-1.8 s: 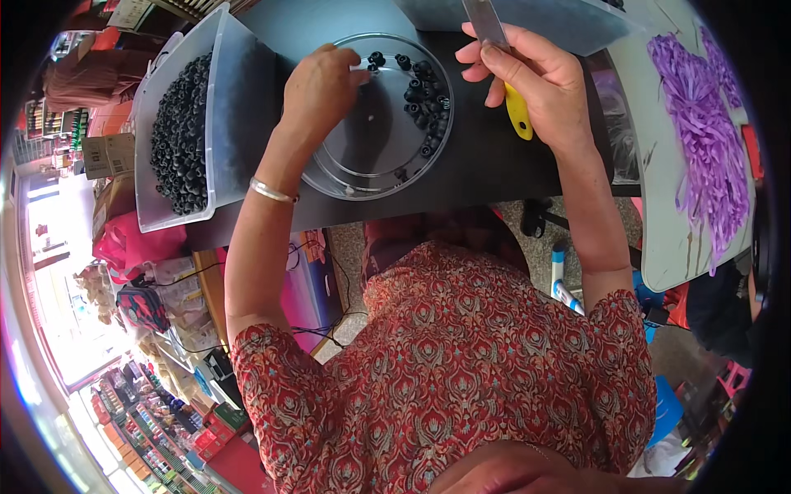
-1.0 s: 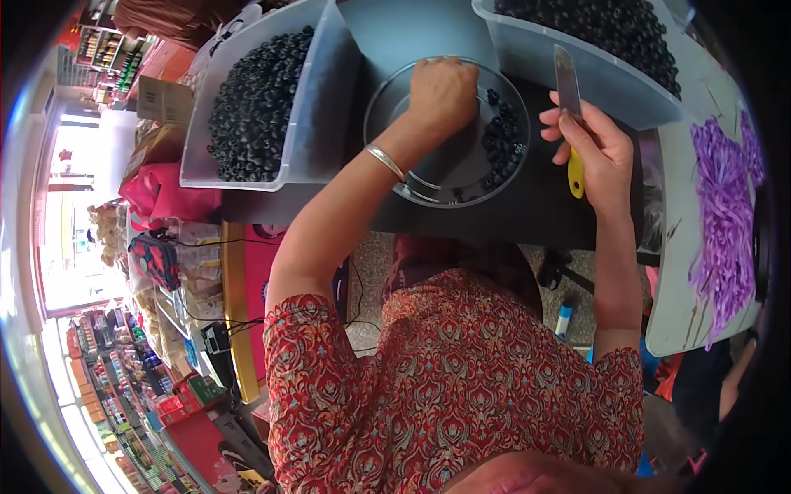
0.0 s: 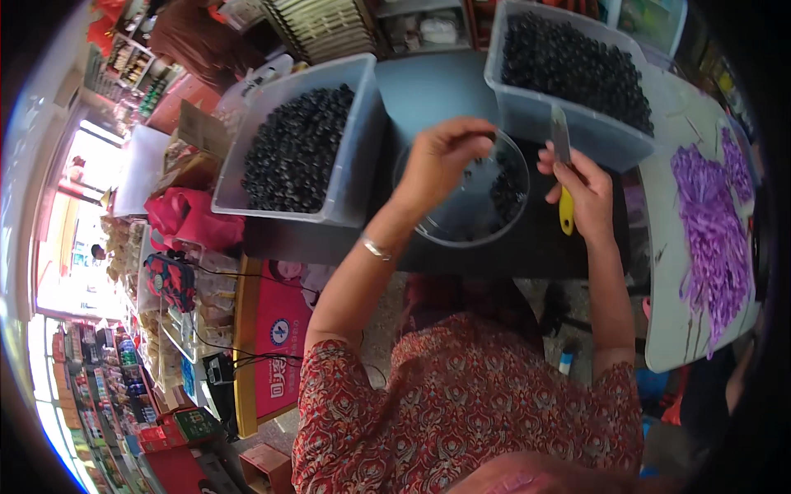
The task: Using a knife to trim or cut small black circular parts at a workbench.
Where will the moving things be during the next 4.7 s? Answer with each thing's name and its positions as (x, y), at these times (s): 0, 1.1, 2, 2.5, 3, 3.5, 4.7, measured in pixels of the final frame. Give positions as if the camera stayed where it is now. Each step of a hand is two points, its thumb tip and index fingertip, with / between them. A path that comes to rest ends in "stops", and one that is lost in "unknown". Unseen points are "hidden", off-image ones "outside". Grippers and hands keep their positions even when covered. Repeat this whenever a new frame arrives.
knife with yellow handle: (564, 170) (502, 204) (485, 214) (486, 202) (493, 203) (578, 185) (593, 204)
small black circular part: hidden (482, 208) (470, 211) (466, 215) (466, 216) (364, 183) hidden
left hand: (488, 145)/(492, 133) (480, 220)/(484, 193) (471, 220)/(474, 198) (465, 224)/(469, 200) (459, 226)/(469, 201) (366, 188)/(360, 168) (492, 182)/(490, 174)
right hand: (558, 162)/(549, 144) (502, 218)/(486, 186) (483, 223)/(468, 194) (483, 213)/(471, 190) (488, 211)/(472, 191) (576, 181)/(565, 156) (592, 201)/(583, 176)

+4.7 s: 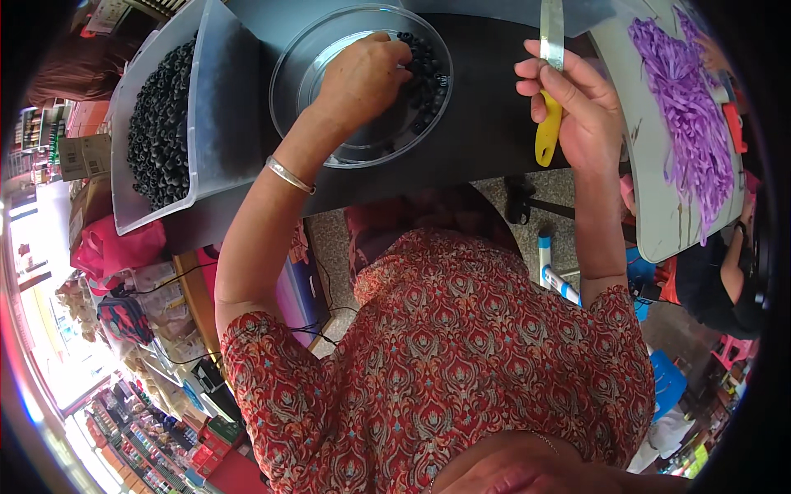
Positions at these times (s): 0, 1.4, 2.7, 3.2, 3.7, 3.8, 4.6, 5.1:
knife with yellow handle: (551, 77) (422, 84) (407, 107) (409, 99) (404, 104) (394, 123) (409, 106) (408, 101)
small black circular part: hidden (388, 87) (378, 122) (382, 124) (380, 126) (373, 129) (370, 128) (381, 134)
left hand: (406, 73)/(402, 64) (397, 108)/(377, 81) (386, 141)/(375, 105) (386, 141)/(381, 109) (382, 143)/(375, 111) (381, 139)/(374, 110) (370, 143)/(377, 105) (378, 151)/(384, 110)
right hand: (550, 72)/(529, 42) (407, 99)/(400, 69) (407, 123)/(382, 87) (401, 112)/(379, 90) (400, 120)/(376, 96) (397, 130)/(372, 104) (405, 121)/(380, 91) (410, 116)/(389, 94)

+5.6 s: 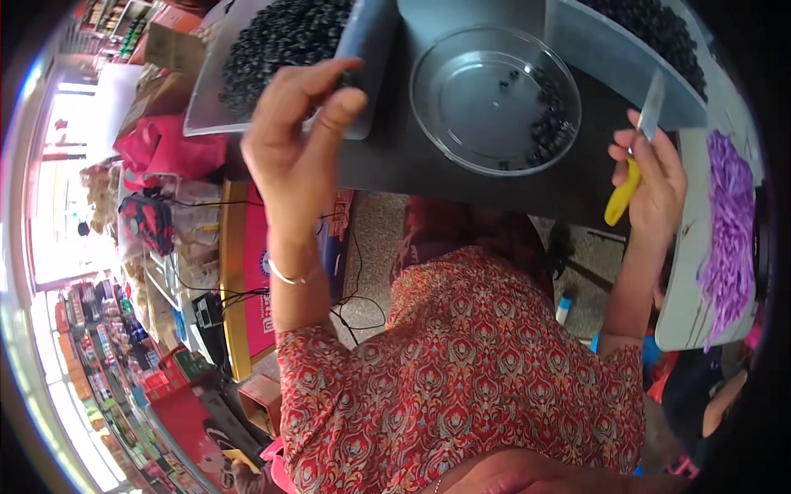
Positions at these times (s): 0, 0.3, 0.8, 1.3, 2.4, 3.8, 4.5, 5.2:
knife with yellow handle: (640, 148) (643, 149) (636, 146) (633, 150) (554, 137) (537, 127) (552, 130) (554, 135)
left hand: (357, 92)/(350, 66) (253, 41)/(245, 22) (521, 110)/(523, 102) (532, 116)/(528, 108) (517, 145)/(528, 116) (514, 154)/(524, 136) (515, 153)/(527, 124) (509, 144)/(525, 122)
right hand: (641, 139)/(631, 112) (643, 140)/(635, 113) (638, 138)/(629, 112) (635, 142)/(624, 118) (552, 150)/(548, 120) (538, 146)/(530, 117) (548, 135)/(535, 114) (552, 130)/(538, 126)

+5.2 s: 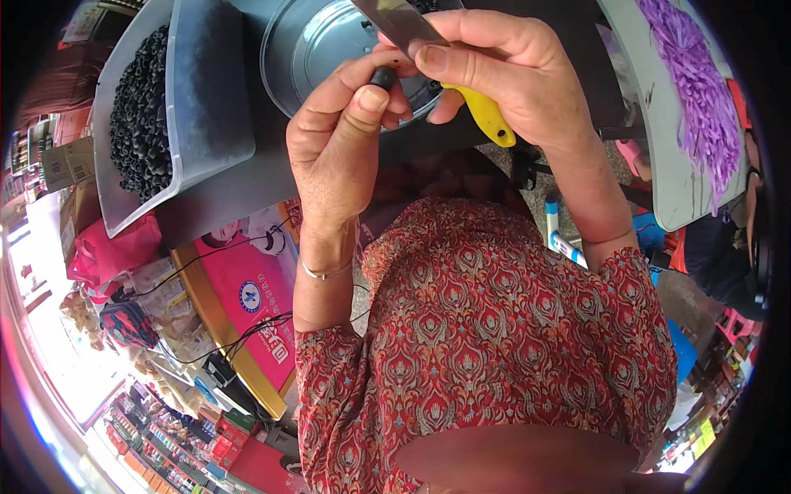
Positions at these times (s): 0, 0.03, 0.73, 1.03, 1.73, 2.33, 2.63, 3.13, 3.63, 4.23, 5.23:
knife with yellow handle: (430, 52) (430, 51) (416, 51) (418, 63) (507, 12) (588, 5) (580, 28) (591, 22) (587, 18) (546, 39) (451, 80)
small black circular part: (383, 79) (384, 78) (397, 83) (392, 79) (366, 76) hidden hidden hidden hidden hidden hidden
small black circular part: hidden hidden hidden hidden hidden hidden hidden hidden hidden (440, 62) (431, 103)
left hand: (378, 90)/(395, 54) (377, 90)/(396, 54) (398, 100)/(399, 63) (396, 93)/(396, 58) (353, 87)/(385, 42) (129, 126)/(112, 125) (201, 73)/(168, 51) (413, 10)/(407, 1) (413, 11)/outside (428, 74)/(448, 41) (428, 120)/(424, 80)
right hand: (424, 48)/(405, 52) (423, 48)/(406, 51) (413, 58)/(391, 52) (426, 73)/(394, 46) (509, 8)/outside outside (588, 26)/(571, 1) (591, 22)/outside (588, 24)/outside (547, 48)/(526, 19) (463, 107)/(441, 71)

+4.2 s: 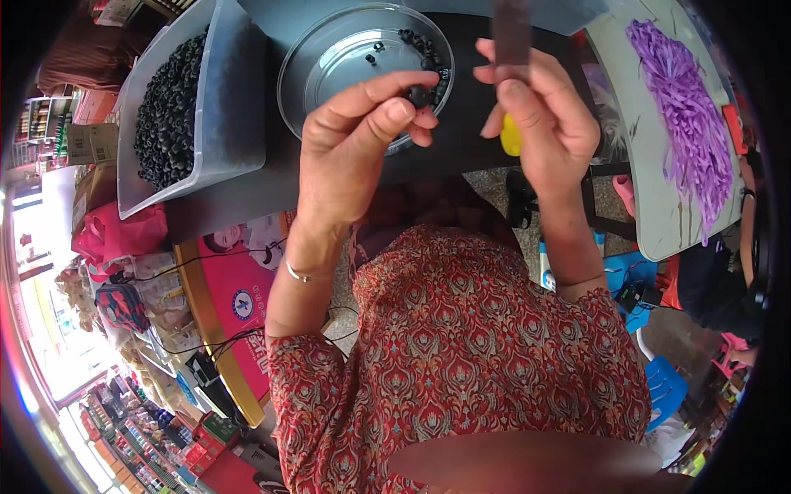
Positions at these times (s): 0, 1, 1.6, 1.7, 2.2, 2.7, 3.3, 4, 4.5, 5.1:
knife with yellow handle: (512, 74) (423, 110) (411, 105) (416, 100) (408, 102) (407, 111) (405, 103) (425, 98) (532, 64) (551, 41)
small black circular part: (418, 95) (410, 130) (398, 129) (401, 129) (390, 135) (376, 137) (391, 135) (390, 130) (305, 135) hidden
left hand: (406, 105)/(426, 78) (407, 144)/(405, 110) (405, 146)/(398, 113) (406, 147)/(401, 114) (393, 151)/(391, 117) (376, 150)/(387, 114) (396, 148)/(391, 113) (397, 143)/(400, 107) (325, 144)/(307, 118) (276, 101)/(265, 77)
right hand: (512, 82)/(496, 58) (433, 132)/(414, 102) (421, 121)/(404, 102) (420, 113)/(405, 96) (404, 110)/(395, 93) (412, 125)/(392, 101) (413, 121)/(398, 100) (426, 112)/(409, 90) (532, 68)/(513, 41) (549, 40)/(543, 22)

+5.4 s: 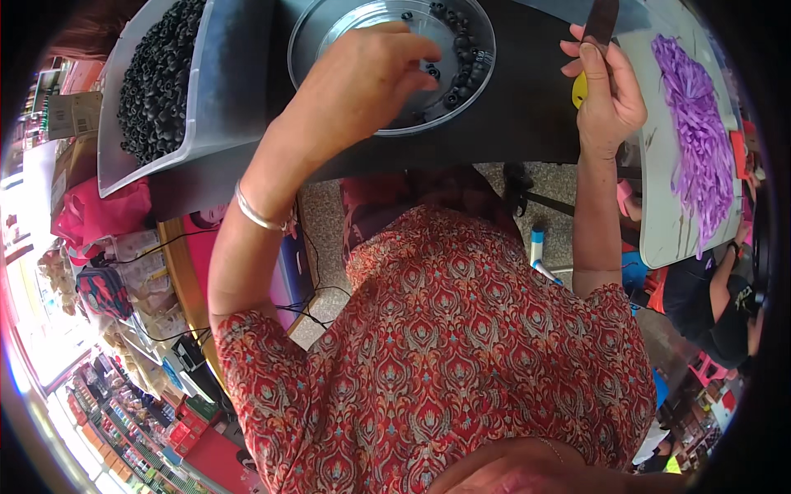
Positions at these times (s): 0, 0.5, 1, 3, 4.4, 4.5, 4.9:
knife with yellow handle: (592, 49) (576, 54) (582, 65) (571, 70) (447, 76) (428, 90) (428, 92)
small black circular part: hidden hidden hidden (438, 95) (401, 109) stops
left hand: (426, 78)/(428, 55) (464, 96)/(478, 70) (422, 116)/(421, 92) (433, 103)/(459, 75) (406, 127)/(416, 85) (404, 129)/(413, 85) (397, 125)/(401, 83)
right hand: (590, 51)/(586, 33) (572, 57)/(570, 39) (577, 63)/(577, 47) (564, 76)/(557, 52) (449, 91)/(429, 64) (441, 100)/(420, 73) (434, 112)/(405, 83)

